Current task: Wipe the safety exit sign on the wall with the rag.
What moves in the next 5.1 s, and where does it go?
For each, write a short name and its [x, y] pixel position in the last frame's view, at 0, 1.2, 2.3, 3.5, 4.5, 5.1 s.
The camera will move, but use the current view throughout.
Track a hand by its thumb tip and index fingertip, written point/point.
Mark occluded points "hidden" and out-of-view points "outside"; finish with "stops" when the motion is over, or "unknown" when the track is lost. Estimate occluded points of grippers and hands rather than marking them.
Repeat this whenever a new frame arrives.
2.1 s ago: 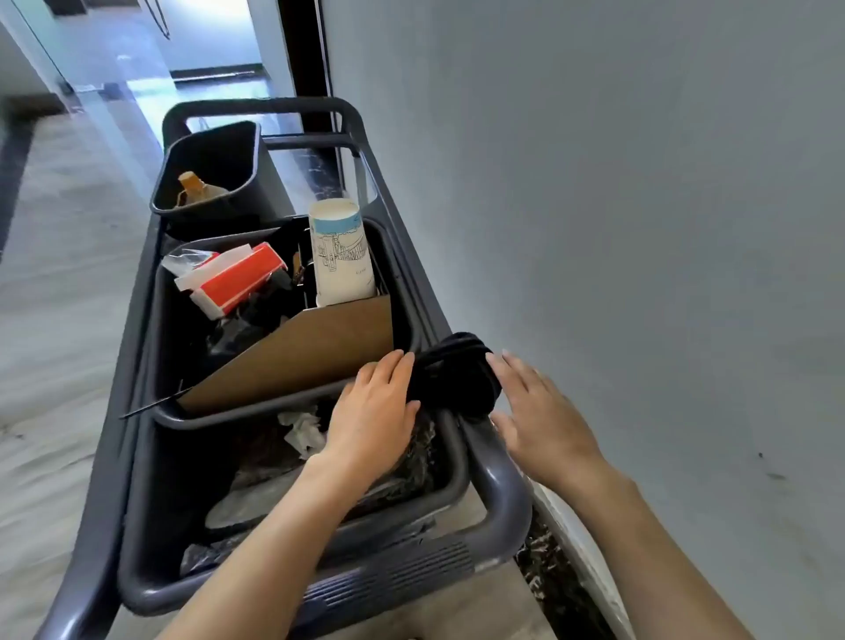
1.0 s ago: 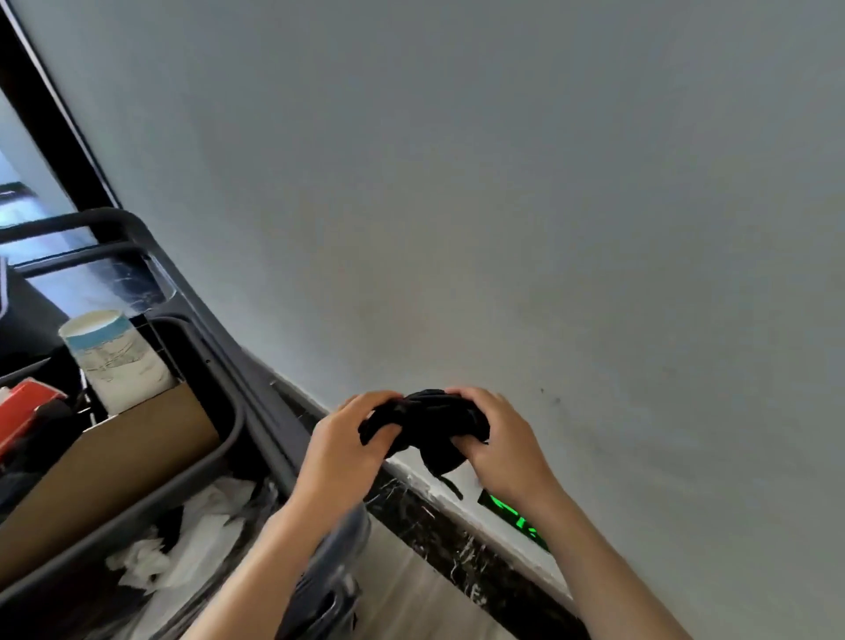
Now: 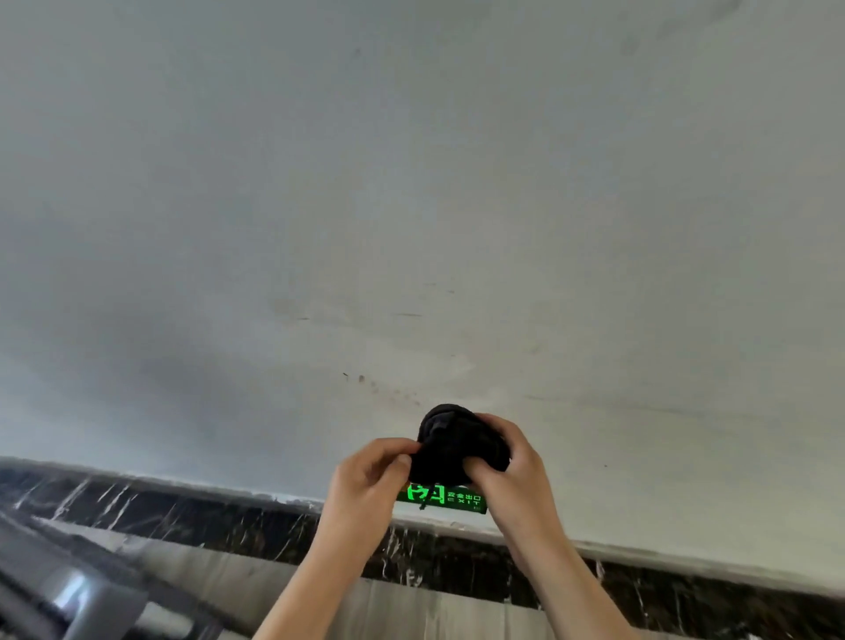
black rag: [456, 445] [431, 497] [424, 493] [396, 483] [452, 487] [465, 528]
left hand: [404, 465]/[419, 454] [420, 508]/[420, 502] [407, 423]/[417, 410] stops
right hand: [460, 460]/[462, 422] [421, 508]/[434, 483] [414, 503]/[427, 481] [410, 494]/[408, 474] [459, 508]/[466, 485] [471, 530]/[471, 522]

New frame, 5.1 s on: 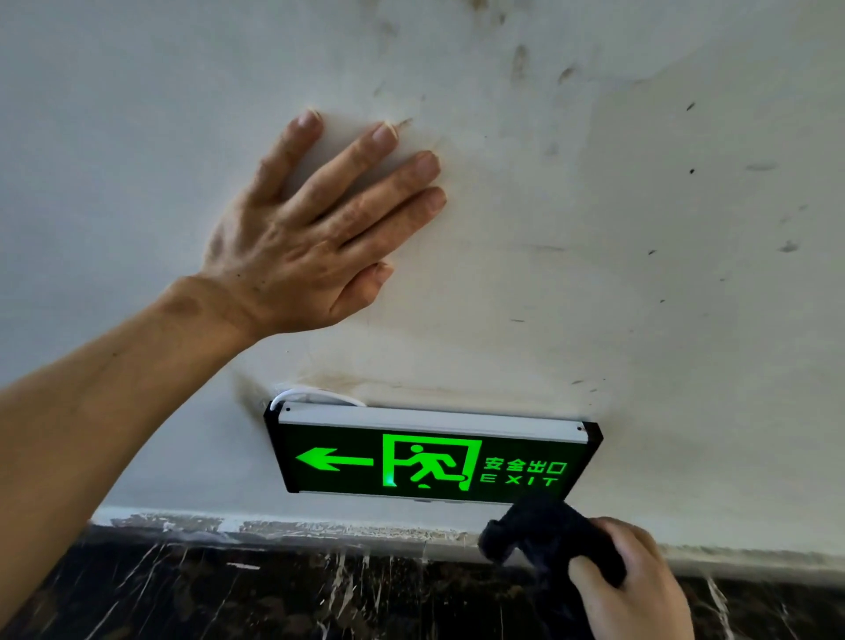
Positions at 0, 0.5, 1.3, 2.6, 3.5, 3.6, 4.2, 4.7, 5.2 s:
black rag: [549, 548] [602, 469] [560, 514] [419, 550] [282, 560] [272, 573] [550, 519] [539, 502] [382, 476]
right hand: [567, 551]/[569, 529] [592, 449]/[615, 414] [571, 493]/[585, 472] [434, 516]/[430, 496] [300, 535]/[308, 515] [290, 544]/[298, 521] [565, 494]/[588, 465] [555, 467]/[585, 462] [382, 456]/[401, 439]

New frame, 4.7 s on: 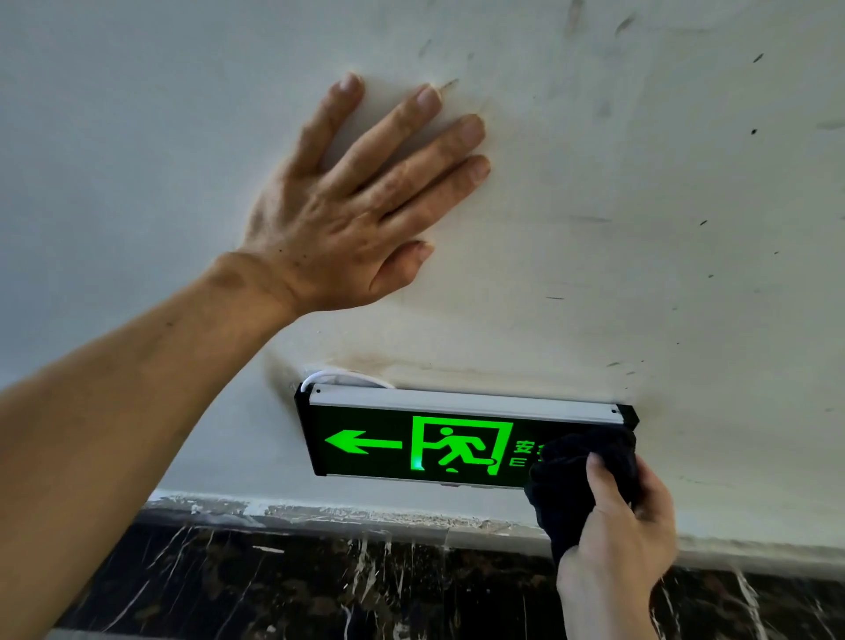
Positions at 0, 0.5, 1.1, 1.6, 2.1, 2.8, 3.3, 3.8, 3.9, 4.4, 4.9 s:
black rag: [573, 486] [414, 457] [303, 457] [343, 473] [549, 487] [419, 504] [288, 509] [418, 497] [451, 486] [489, 478] [454, 514]
left hand: [424, 217]/[468, 130] [425, 215]/[471, 130] [422, 214]/[467, 129] [422, 215]/[469, 129] [422, 214]/[467, 130] [423, 216]/[466, 131] [422, 217]/[466, 134] [432, 248]/[479, 161] [453, 278]/[492, 188] [433, 407]/[467, 377] [446, 502]/[458, 443]
right hand: [589, 451]/[621, 445] [412, 438]/[433, 420] [302, 452]/[303, 438] [356, 455]/[365, 454] [549, 452]/[594, 450] [421, 497]/[427, 481] [300, 507]/[301, 477] [431, 484]/[445, 454] [462, 469]/[473, 444] [504, 459]/[519, 434] [459, 468]/[458, 444]

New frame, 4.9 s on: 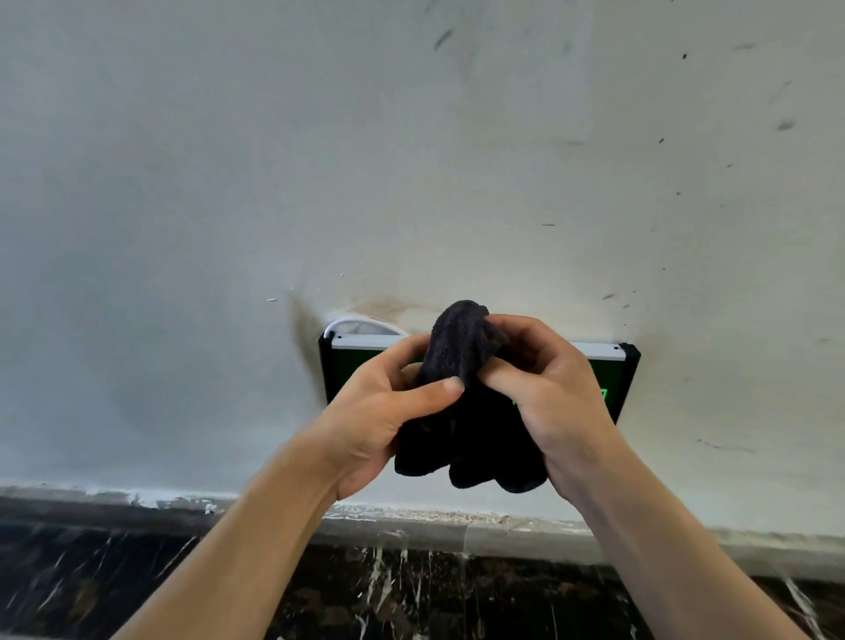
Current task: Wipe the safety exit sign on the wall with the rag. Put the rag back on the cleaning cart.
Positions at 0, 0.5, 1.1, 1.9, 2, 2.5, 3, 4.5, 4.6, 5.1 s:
black rag: [467, 402] [399, 364] [292, 329] [318, 414] [323, 429] [401, 507] [474, 451] hidden hidden hidden
left hand: [460, 392]/[469, 347] [381, 355]/[372, 307] [298, 362]/[277, 307] [323, 441]/[333, 417] [325, 450]/[336, 426] [389, 511]/[395, 481] [457, 446]/[473, 404] unknown
right hand: [469, 359]/[468, 328] [502, 219]/[505, 159] [487, 215]/[494, 132] [490, 210]/[498, 132] [491, 210]/[498, 133] [497, 213]/[494, 134] [478, 397]/[459, 333] unknown

